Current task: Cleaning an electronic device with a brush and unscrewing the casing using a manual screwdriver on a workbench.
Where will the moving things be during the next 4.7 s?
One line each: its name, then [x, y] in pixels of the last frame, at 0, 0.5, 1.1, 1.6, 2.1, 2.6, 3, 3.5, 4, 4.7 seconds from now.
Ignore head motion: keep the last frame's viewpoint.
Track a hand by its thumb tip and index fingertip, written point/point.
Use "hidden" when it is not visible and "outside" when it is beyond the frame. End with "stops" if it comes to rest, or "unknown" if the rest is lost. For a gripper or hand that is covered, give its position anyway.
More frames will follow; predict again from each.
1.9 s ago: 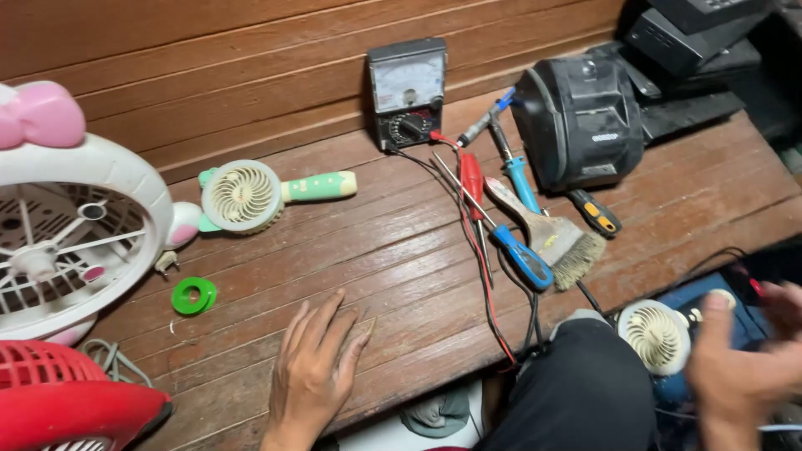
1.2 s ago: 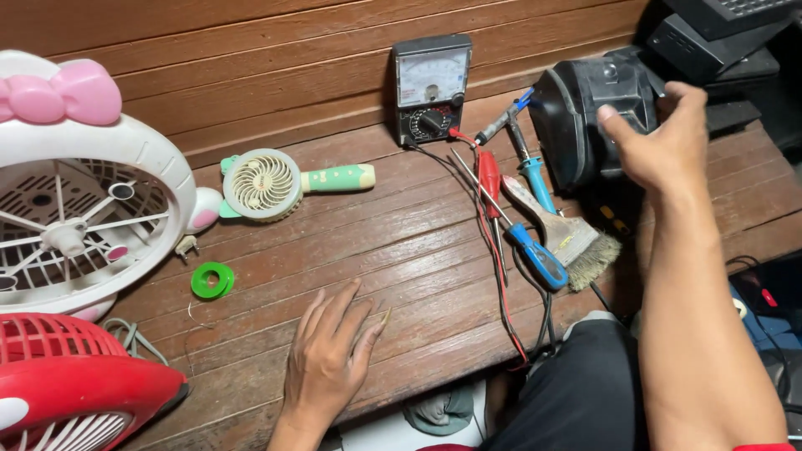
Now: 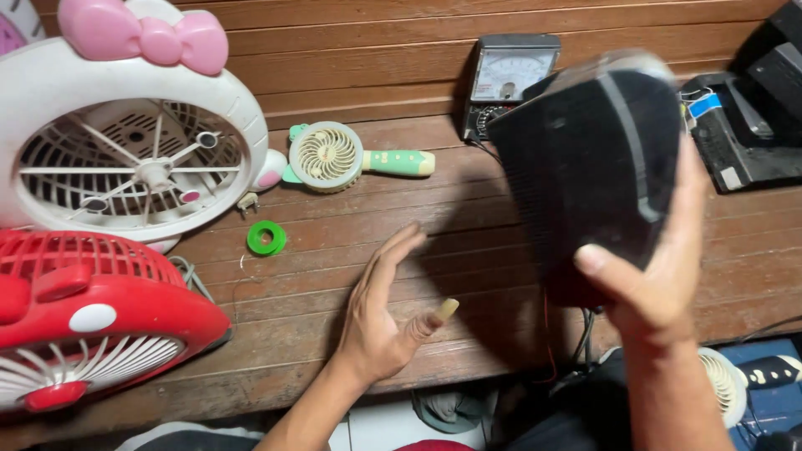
black plastic receipt printer: [589, 169] [396, 255] [381, 263] [376, 252] [379, 248] [367, 240] [368, 241] [349, 232] [368, 243] [337, 230]
wooden-handled paintbrush: [623, 257] [623, 257] [602, 246] [629, 227] [605, 206] [504, 281] [509, 300] [490, 279] [521, 283] [499, 271]
left hand: [444, 316]/[422, 236] [373, 290]/[389, 263] [315, 259]/[339, 229] [310, 254]/[343, 226] [323, 263]/[339, 236] [338, 275]/[356, 249] [335, 274]/[354, 245] [330, 270]/[349, 243] [353, 287]/[350, 225] [293, 255]/[307, 222]
right hand: [587, 255]/[675, 123] [402, 338]/[464, 222] [597, 253]/[625, 222] [618, 235]/[638, 219] [650, 227]/[639, 210] [485, 288]/[493, 264] [485, 294]/[490, 276] [481, 279]/[482, 257] [487, 276]/[489, 260] [486, 273]/[494, 248]

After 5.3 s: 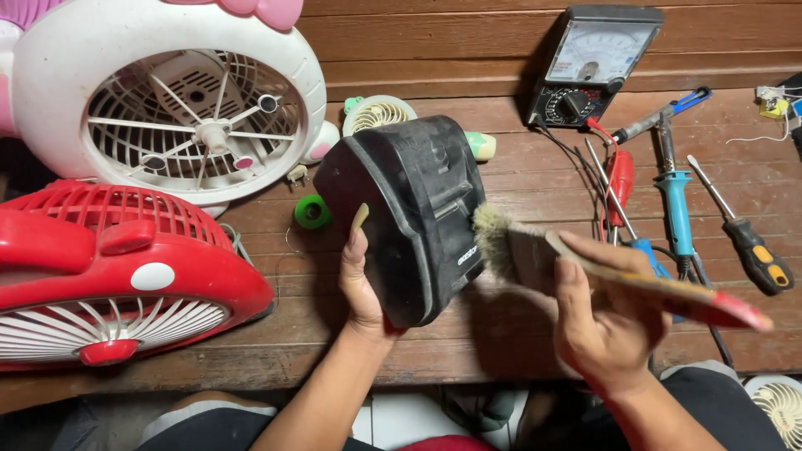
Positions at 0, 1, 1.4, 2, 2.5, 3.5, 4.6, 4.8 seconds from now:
black plastic receipt printer: [403, 217] [445, 238] [465, 248] [493, 250] [474, 241] [446, 226] [510, 230] [515, 226]
wooden-handled paintbrush: [595, 269] [667, 229] [651, 213] [665, 218] [714, 209] [729, 213] [701, 230] [701, 230]
left hand: [358, 234]/[371, 203] [402, 253]/[423, 231] [437, 264]/[441, 215] [477, 279]/[440, 185] [488, 255]/[429, 187] [400, 217]/[428, 190] [511, 296]/[429, 209] [538, 304]/[452, 195]
right hand: [573, 264]/[577, 240] [727, 229]/[705, 213] [679, 209]/[681, 200] [708, 211]/[691, 202] [793, 176]/[749, 175] [748, 184]/[729, 205] [502, 314]/[587, 207] [523, 275]/[560, 196]

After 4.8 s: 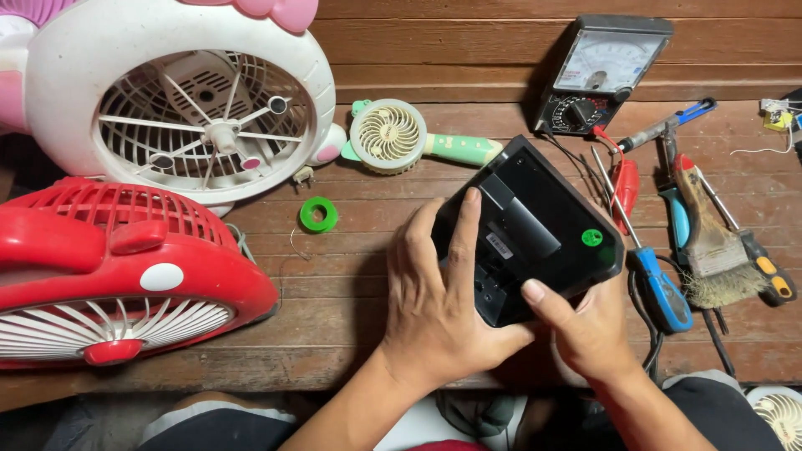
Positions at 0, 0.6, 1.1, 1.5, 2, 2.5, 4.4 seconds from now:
black plastic receipt printer: [526, 232] [497, 278] [474, 250] [478, 256] [485, 267] [488, 266] [390, 193]
blue-handled screwdriver: [643, 251] [643, 251] hidden hidden hidden hidden [683, 301]
left hand: [547, 310]/[466, 200] [476, 247]/[449, 187] [435, 234]/[413, 181] [435, 246]/[409, 188] [444, 246]/[427, 195] [449, 247]/[432, 195] [371, 200]/[308, 174]
right hand: [532, 281]/[569, 203] [544, 246]/[530, 231] [590, 206]/[571, 189] [593, 219]/[601, 201] [561, 234]/[571, 217] [577, 226]/[584, 212] [699, 335]/[697, 299]

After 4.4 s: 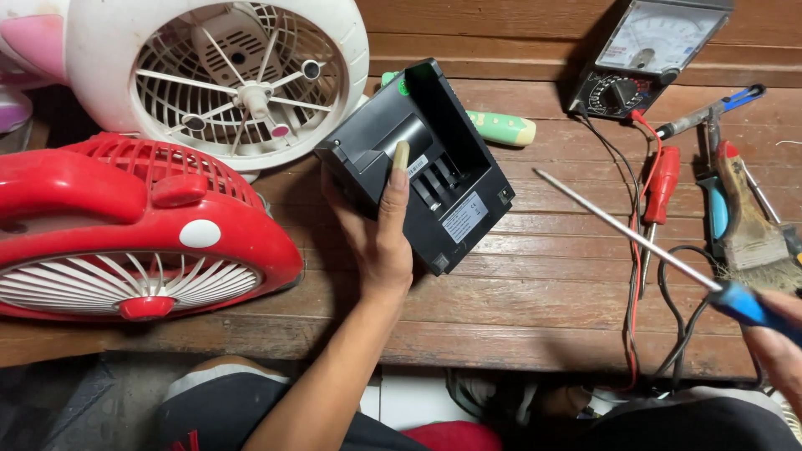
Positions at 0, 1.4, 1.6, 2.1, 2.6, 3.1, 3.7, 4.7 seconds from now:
blue-handled screwdriver: [721, 292] [635, 282] [634, 283] [635, 277] [633, 280] [633, 282] [629, 285] [633, 274]
left hand: [401, 170]/[335, 142] [425, 190]/[339, 149] [430, 192]/[338, 149] [459, 204]/[348, 147] [456, 202]/[345, 144] [445, 207]/[340, 152] [455, 215]/[343, 151] [463, 204]/[346, 147]
right hand: [734, 328]/[734, 291] [660, 301]/[658, 272] [659, 302]/[656, 275] [672, 287]/[685, 316] [676, 289]/[672, 284] [655, 297]/[666, 289] [635, 306]/[674, 296] [638, 288]/[678, 294]

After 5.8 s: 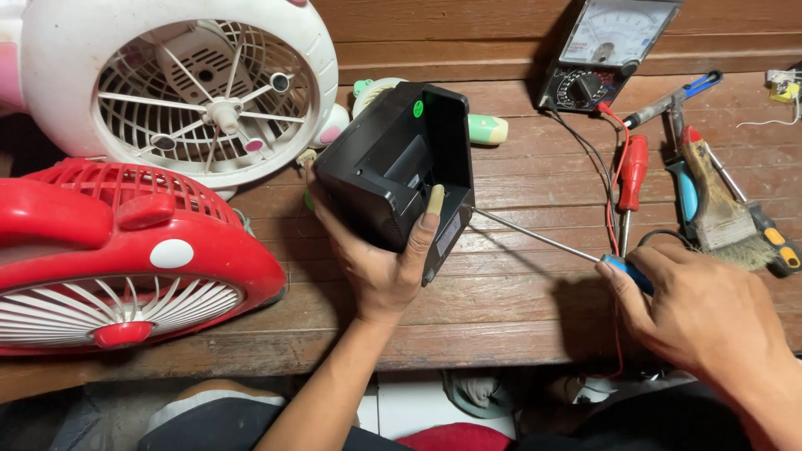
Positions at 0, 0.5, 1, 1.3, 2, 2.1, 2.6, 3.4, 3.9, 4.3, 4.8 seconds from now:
black plastic receipt printer: [396, 178] [372, 159] [385, 151] [397, 149] [407, 145] [406, 146] [396, 147] [407, 160] [405, 163] [400, 165] [424, 185]
blue-handled screwdriver: [605, 262] [581, 227] [584, 225] [590, 227] [589, 226] [589, 228] [592, 224] [618, 245] [620, 238] [642, 219] [605, 219]
small dark screw: hidden hidden hidden hidden hidden hidden hidden hidden hidden [474, 204] [502, 231]
left hand: [436, 209]/[311, 168] [412, 191]/[290, 158] [424, 182]/[296, 141] [436, 176]/[305, 120] [445, 173]/[314, 110] [445, 172]/[315, 111] [438, 173]/[309, 119] [438, 179]/[323, 133] [430, 176]/[324, 131] [413, 173]/[323, 139] [413, 178]/[370, 143]
right hand: [605, 272]/[648, 279] [595, 232]/[634, 251] [594, 236]/[631, 248] [581, 240]/[620, 225] [588, 232]/[622, 242] [590, 243]/[623, 235] [585, 248]/[626, 223] [602, 258]/[645, 256] [600, 244]/[642, 239] [632, 233]/[661, 226] [586, 228]/[633, 216]

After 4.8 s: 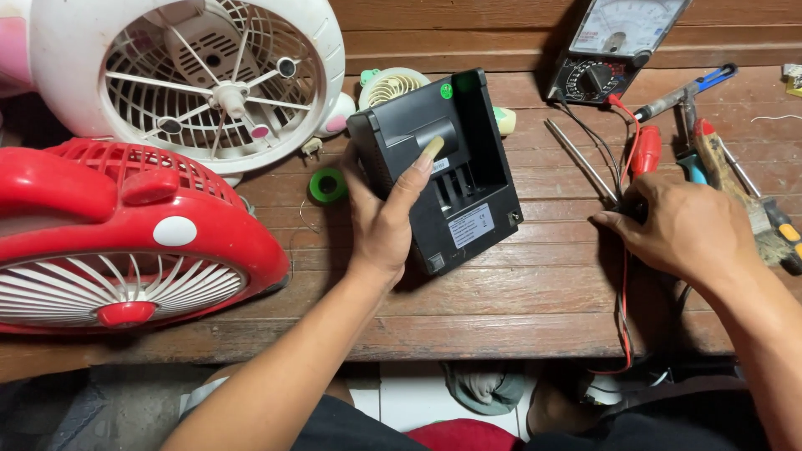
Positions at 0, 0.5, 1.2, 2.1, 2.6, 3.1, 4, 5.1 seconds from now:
black plastic receipt printer: [436, 169] [446, 174] [447, 173] [433, 168] [429, 169] [425, 158] [374, 128] [435, 171]
blue-handled screwdriver: [622, 208] [604, 192] [604, 192] [604, 192] [604, 192] [610, 203] [572, 236] [585, 193]
left hand: [426, 161]/[382, 127] [425, 163]/[392, 132] [422, 166]/[392, 134] [424, 164]/[371, 130] [419, 166]/[369, 129] [397, 153]/[361, 124] [397, 149]/[286, 130] [404, 161]/[370, 145]
right hand: [599, 220]/[648, 208] [558, 216]/[575, 193] [530, 225]/[544, 217] [541, 188]/[553, 188] [583, 176]/[596, 168] [617, 226]/[630, 199] [624, 264]/[623, 229] [598, 199]/[620, 178]

